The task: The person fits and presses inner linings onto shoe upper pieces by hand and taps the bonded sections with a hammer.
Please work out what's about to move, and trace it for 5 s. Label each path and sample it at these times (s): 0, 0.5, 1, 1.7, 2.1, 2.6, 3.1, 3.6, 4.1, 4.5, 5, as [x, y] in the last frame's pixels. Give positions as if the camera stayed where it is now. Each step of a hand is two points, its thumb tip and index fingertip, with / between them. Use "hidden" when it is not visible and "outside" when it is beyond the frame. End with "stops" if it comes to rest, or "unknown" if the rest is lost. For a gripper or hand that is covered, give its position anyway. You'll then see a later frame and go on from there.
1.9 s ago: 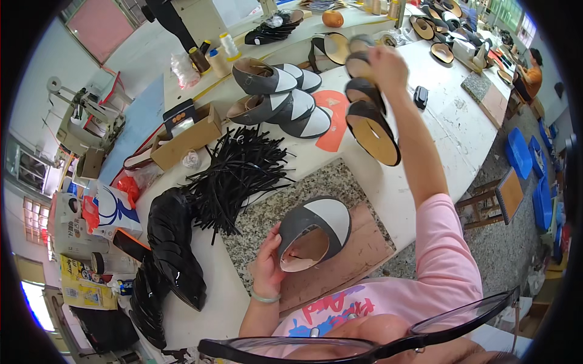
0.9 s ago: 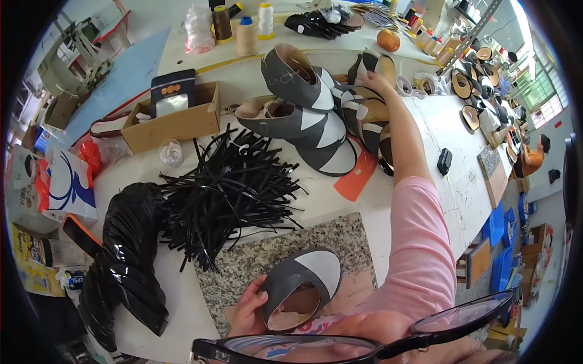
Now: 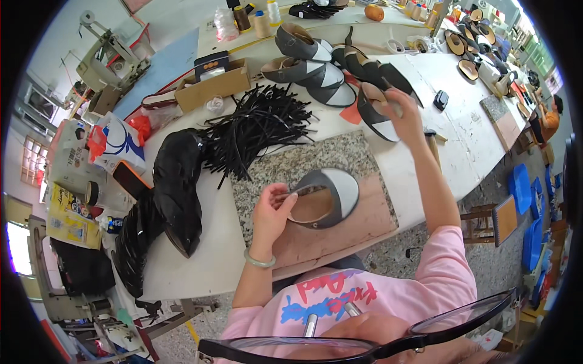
black and white shoe upper with lining: [323, 197] [307, 224] [306, 237] [313, 217] [296, 213] [306, 218] [292, 221] [299, 235] [317, 259] [313, 202] [310, 193]
left hand: [291, 199]/[281, 186] [279, 238]/[273, 210] [280, 226]/[268, 218] [269, 204]/[270, 206] [275, 214]/[274, 200] [277, 227]/[293, 219] [253, 211]/[271, 202] [258, 236]/[269, 227] [313, 288]/[307, 264] [302, 240]/[303, 237] [303, 227]/[296, 221]
right hand: [385, 105]/[389, 94] [324, 244]/[314, 213] [290, 247]/[286, 235] [292, 229]/[285, 220] [326, 213]/[311, 207] [344, 192]/[329, 187] [306, 223]/[305, 218] [309, 241]/[304, 216] [350, 264]/[343, 249] [330, 237]/[330, 233] [321, 223]/[322, 214]

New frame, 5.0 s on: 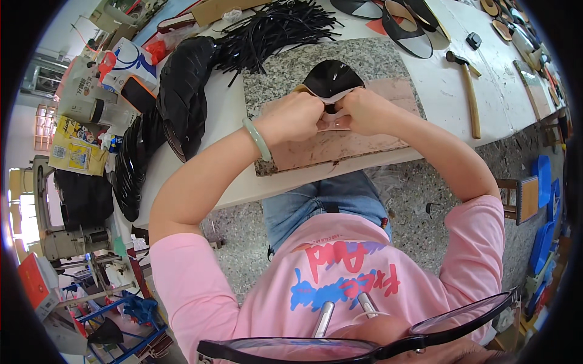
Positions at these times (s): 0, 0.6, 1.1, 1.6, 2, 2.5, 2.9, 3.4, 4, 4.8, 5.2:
black and white shoe upper with lining: [332, 88] [322, 80] [321, 118] [316, 74] [314, 85] [304, 80] [295, 84] [275, 96] [272, 100] [326, 105] [332, 115]
left hand: [322, 126]/[314, 121] [323, 127]/[311, 119] [323, 123]/[320, 120] [309, 118]/[313, 114] [319, 117]/[314, 116] [314, 117]/[307, 111] [298, 118]/[296, 112] [292, 124]/[288, 120] [270, 119]/[264, 116] [326, 115]/[313, 103] [316, 126]/[312, 121]
right hand: [343, 125]/[344, 116] [338, 125]/[337, 115] [351, 123]/[350, 117] [354, 135]/[355, 132] [354, 138]/[355, 136] [345, 134]/[337, 128] [332, 132]/[325, 127] [313, 130]/[316, 129] [306, 132]/[298, 125] [355, 97]/[352, 93] [350, 122]/[345, 120]

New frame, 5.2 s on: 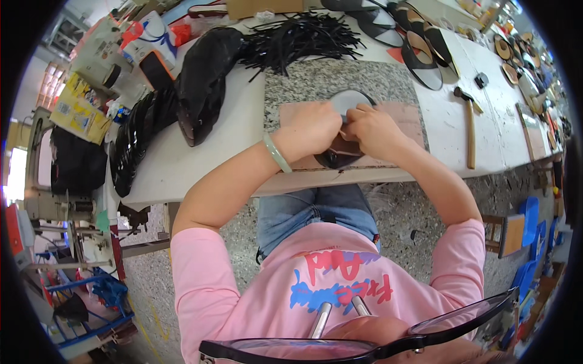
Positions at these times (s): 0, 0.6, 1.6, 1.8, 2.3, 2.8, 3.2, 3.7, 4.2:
black and white shoe upper with lining: [344, 127] [348, 135] [346, 139] [344, 140] [345, 138] [342, 141] [335, 140] [344, 141] [342, 146]
left hand: [328, 135]/[325, 130] [323, 136]/[311, 135] [348, 132]/[334, 125] [350, 132]/[331, 130] [349, 131]/[331, 124] [337, 127]/[317, 123] [326, 136]/[323, 125] [334, 135]/[328, 124] [337, 128]/[326, 123]
right hand: [359, 137]/[355, 134] [381, 137]/[382, 130] [359, 144]/[373, 139] [359, 141]/[373, 139] [373, 163]/[362, 147] [360, 146]/[349, 125] [349, 131]/[349, 88] [356, 131]/[362, 125] [352, 133]/[357, 124]

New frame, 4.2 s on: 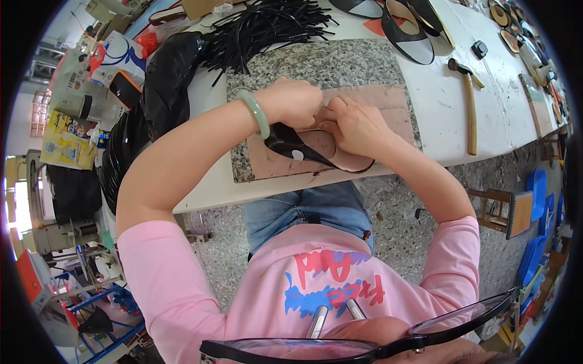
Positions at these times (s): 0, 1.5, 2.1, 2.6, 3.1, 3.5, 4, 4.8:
black and white shoe upper with lining: [319, 141] [315, 147] [301, 128] [303, 129] [283, 80] [345, 80] [339, 110] [337, 96]
wooden-handled hammer: [471, 102] [471, 102] [471, 102] [471, 102] [471, 102] [471, 102] [471, 102] [373, 93]
left hand: [310, 122]/[298, 118] [279, 123]/[278, 105] [265, 106]/[272, 91] [265, 101]/[261, 83] [261, 101]/[271, 104] [277, 95]/[287, 84] [314, 106]/[304, 89] [323, 73]/[322, 68]
right hand: [328, 126]/[335, 114] [311, 150]/[291, 137] [308, 153]/[296, 138] [297, 89]/[281, 80] [301, 83]/[299, 94] [297, 111]/[305, 99] [354, 165]/[342, 131] [380, 101]/[370, 73]

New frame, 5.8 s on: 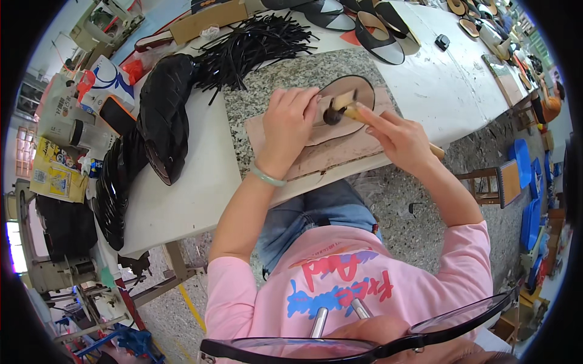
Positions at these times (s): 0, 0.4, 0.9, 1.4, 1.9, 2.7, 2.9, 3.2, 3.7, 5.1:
black and white shoe upper with lining: [337, 111] [315, 106] [244, 136] [238, 152] [235, 160] [159, 214] [160, 175] [171, 146] [165, 141] [164, 155]
black and white shoe upper with lining: [379, 38] [379, 38] [379, 38] [379, 38] [379, 38] [379, 38] [379, 38] [379, 38] [377, 35] [339, 141]
wooden-handled hammer: [369, 121] [337, 119] [306, 124] [285, 139] [269, 155] [383, 108] [416, 108] [450, 104] [451, 95] [451, 95]
left hand: [316, 101]/[316, 92] [280, 123]/[279, 114] [254, 166]/[238, 151] [236, 174]/[232, 163] [232, 177]/[213, 167] [136, 250]/[137, 224] [155, 183]/[141, 173] [159, 150]/[145, 144] [172, 162]/[145, 158] [297, 144]/[295, 142]
right hand: [372, 133]/[361, 106] [348, 131]/[329, 108] [319, 135]/[292, 117] [305, 144]/[278, 127] [293, 157]/[265, 144] [393, 115]/[394, 89] [420, 108]/[424, 90] [452, 108]/[454, 103] [372, 43]/[375, 33] [302, 144]/[303, 144]

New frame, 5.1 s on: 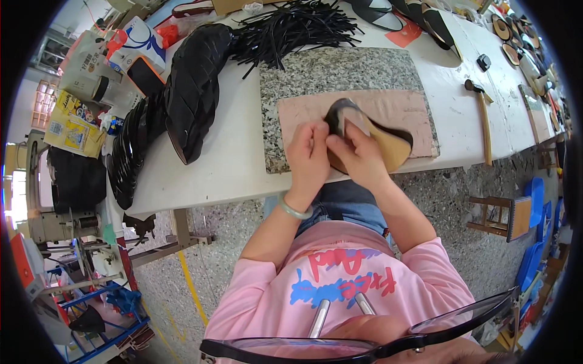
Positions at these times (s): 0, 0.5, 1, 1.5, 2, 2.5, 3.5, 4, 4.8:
black and white shoe upper with lining: [372, 138] [336, 110] [327, 79] [325, 102] [379, 143] [366, 101] [361, 96] [358, 94] [357, 80]
left hand: [329, 133]/[327, 131] [323, 95]/[320, 83] [308, 89]/[324, 84] [275, 84]/[310, 74] [350, 132]/[351, 114] [329, 135]/[328, 133] [334, 131]/[326, 124] [356, 125]/[345, 127] [336, 112]/[335, 107]
right hand: [334, 134]/[334, 134] [382, 97]/[356, 80] [375, 76]/[357, 78] [342, 111]/[338, 84] [376, 156]/[374, 137] [360, 142]/[365, 132] [349, 121]/[358, 115] [370, 129]/[366, 122] [371, 141]/[369, 137]

